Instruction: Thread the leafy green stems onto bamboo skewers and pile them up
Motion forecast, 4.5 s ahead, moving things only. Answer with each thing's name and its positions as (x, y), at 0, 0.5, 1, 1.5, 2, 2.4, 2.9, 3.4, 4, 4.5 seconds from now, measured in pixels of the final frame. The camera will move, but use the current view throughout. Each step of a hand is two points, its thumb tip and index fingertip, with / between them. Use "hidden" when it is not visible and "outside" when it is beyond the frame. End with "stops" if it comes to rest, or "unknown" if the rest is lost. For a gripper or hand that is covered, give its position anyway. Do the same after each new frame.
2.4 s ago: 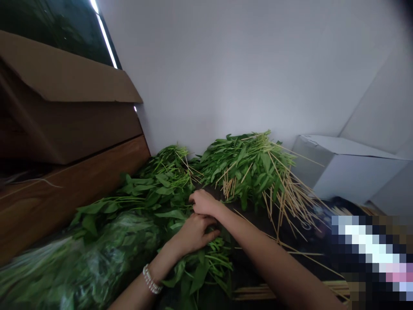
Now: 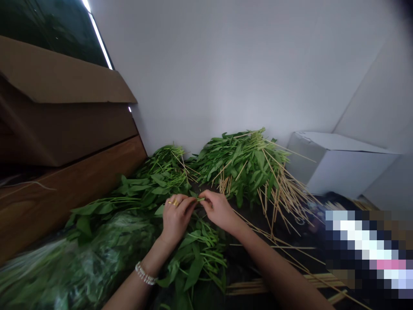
leafy green stem: (196, 199) (195, 197) (196, 197) (195, 201) (192, 194) (195, 200) (195, 207) (194, 210) (189, 202) (197, 213)
left hand: (195, 202)/(194, 199) (194, 202)/(195, 196) (195, 201)/(196, 200) (196, 207)/(196, 205) (175, 194)/(177, 191) (192, 200)/(195, 195) (192, 206)/(198, 207) (196, 204)/(199, 207) (193, 200)/(194, 198) (198, 209)/(203, 207)
right hand: (204, 202)/(199, 200) (204, 199)/(199, 197) (198, 200)/(195, 199) (201, 204)/(200, 205) (214, 186)/(213, 184) (205, 196)/(203, 196) (203, 206)/(201, 204) (211, 198)/(209, 202) (215, 209)/(214, 208) (208, 213)/(206, 213)

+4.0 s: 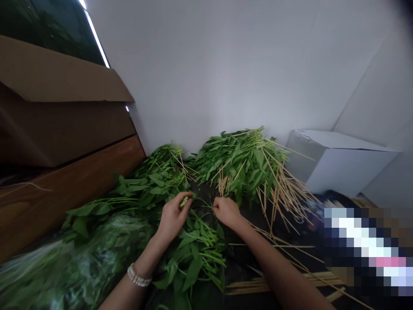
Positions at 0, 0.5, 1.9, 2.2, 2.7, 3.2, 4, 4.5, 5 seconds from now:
leafy green stem: (187, 201) (195, 213) hidden hidden hidden hidden hidden hidden hidden
leafy green stem: hidden hidden hidden hidden hidden (168, 179) (186, 184) (185, 184) (192, 173)
left hand: (191, 200)/(192, 198) (197, 209)/(202, 207) (189, 194)/(195, 198) (191, 198)/(195, 203) (167, 172)/(169, 170) (174, 179)/(170, 178) (178, 178)/(179, 178) (188, 196)/(190, 195) (188, 200)/(190, 199)
right hand: (214, 208)/(213, 207) (207, 213)/(205, 213) (208, 211)/(205, 206) (221, 210)/(217, 208) (191, 231)/(187, 229) (194, 227)/(189, 227) (213, 199)/(207, 202) (213, 199)/(208, 194) (210, 187)/(207, 189)

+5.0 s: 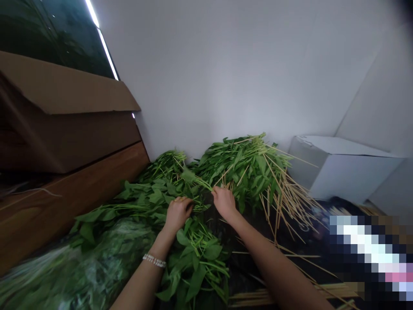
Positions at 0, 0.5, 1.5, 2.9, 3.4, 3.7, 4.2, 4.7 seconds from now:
leafy green stem: (195, 179) (205, 182) (198, 201) (200, 203) (199, 187) (199, 188) (202, 207) (203, 208)
left hand: (191, 206)/(193, 204) (188, 196)/(189, 193) (197, 202)/(200, 199) (200, 207)/(202, 205) (163, 191)/(168, 193) (170, 192)/(174, 194) (201, 210)/(206, 200) (199, 209)/(205, 203)
right hand: (213, 193)/(210, 195) (216, 204)/(213, 204) (215, 204)/(210, 206) (209, 207)/(208, 210) (218, 195)/(215, 199) (217, 195)/(213, 200) (210, 204)/(207, 208) (211, 211)/(210, 213)

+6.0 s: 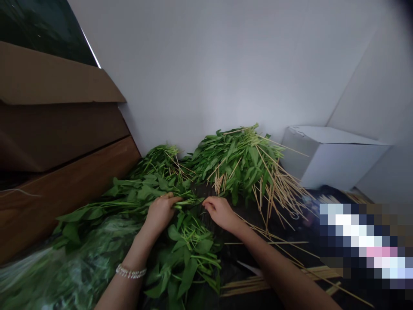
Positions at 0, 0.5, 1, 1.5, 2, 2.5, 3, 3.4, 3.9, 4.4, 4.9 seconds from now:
leafy green stem: (187, 202) (192, 211) (183, 198) (187, 206) (190, 206) (191, 207) (192, 206) (177, 197) (193, 206) (191, 208) (196, 224)
left hand: (170, 206)/(181, 200) (188, 204)/(198, 198) (179, 196)/(181, 190) (179, 200)/(188, 194) (190, 203)/(196, 196) (192, 205)/(194, 200) (189, 205)/(193, 202) (163, 193)/(167, 194) (194, 207)/(198, 203) (193, 206)/(198, 207) (198, 230)/(199, 221)
right hand: (207, 204)/(201, 207) (195, 203)/(193, 210) (203, 201)/(199, 205) (201, 208)/(198, 210) (204, 197)/(198, 197) (204, 199)/(196, 197) (210, 203)/(204, 204) (210, 202)/(204, 205) (204, 207)/(201, 206) (202, 205)/(197, 210) (210, 192)/(204, 194)

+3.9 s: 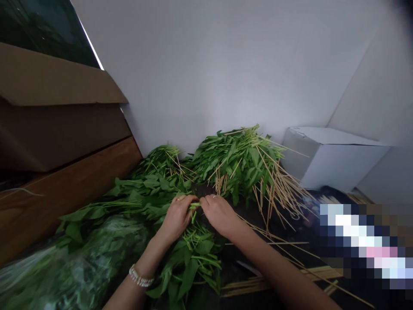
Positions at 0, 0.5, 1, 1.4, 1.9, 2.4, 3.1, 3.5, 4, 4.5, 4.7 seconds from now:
leafy green stem: (194, 206) (192, 208) (197, 223) (198, 231) hidden hidden hidden hidden hidden hidden hidden
leafy green stem: hidden hidden hidden hidden hidden hidden (180, 190) (183, 190) (181, 165) (183, 179) (181, 184)
left hand: (195, 207)/(199, 203) (195, 205)/(199, 206) (199, 229)/(200, 221) (210, 239)/(205, 220) (210, 240)/(205, 220) (210, 243)/(206, 219) (208, 226)/(205, 219) (206, 220)/(201, 223) (204, 216)/(201, 220) (190, 202)/(193, 196) (178, 195)/(181, 191)
right hand: (205, 207)/(202, 206) (203, 205)/(198, 209) (211, 192)/(205, 194) (212, 203)/(207, 201) (197, 195)/(192, 191) (186, 198)/(183, 194) (193, 188)/(193, 186) (201, 193)/(196, 195) (203, 179)/(200, 182) (205, 193)/(202, 194) (203, 196)/(200, 195)

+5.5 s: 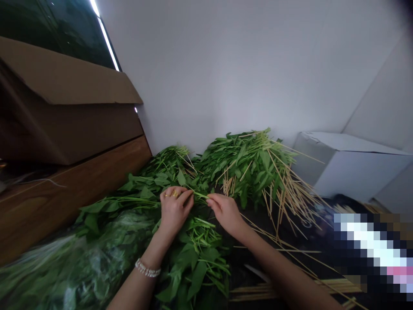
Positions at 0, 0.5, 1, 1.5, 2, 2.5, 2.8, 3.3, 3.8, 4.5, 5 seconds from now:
leafy green stem: (192, 193) (191, 195) (189, 191) (199, 197) (193, 196) (194, 189) (198, 189) (203, 201) (193, 196) (199, 198) (201, 190)
left hand: (192, 196)/(194, 193) (183, 193)/(185, 197) (175, 187)/(173, 187) (197, 199)/(200, 194) (188, 197)/(191, 200) unknown
right hand: (209, 200)/(204, 199) (204, 199)/(198, 200) (213, 194)/(209, 193) (211, 198)/(206, 196) (204, 200)/(203, 203) (215, 193)/(211, 198) (212, 196)/(209, 200) (210, 204)/(209, 208) (216, 191)/(212, 197) (216, 205)/(218, 206) (221, 196)/(221, 199)

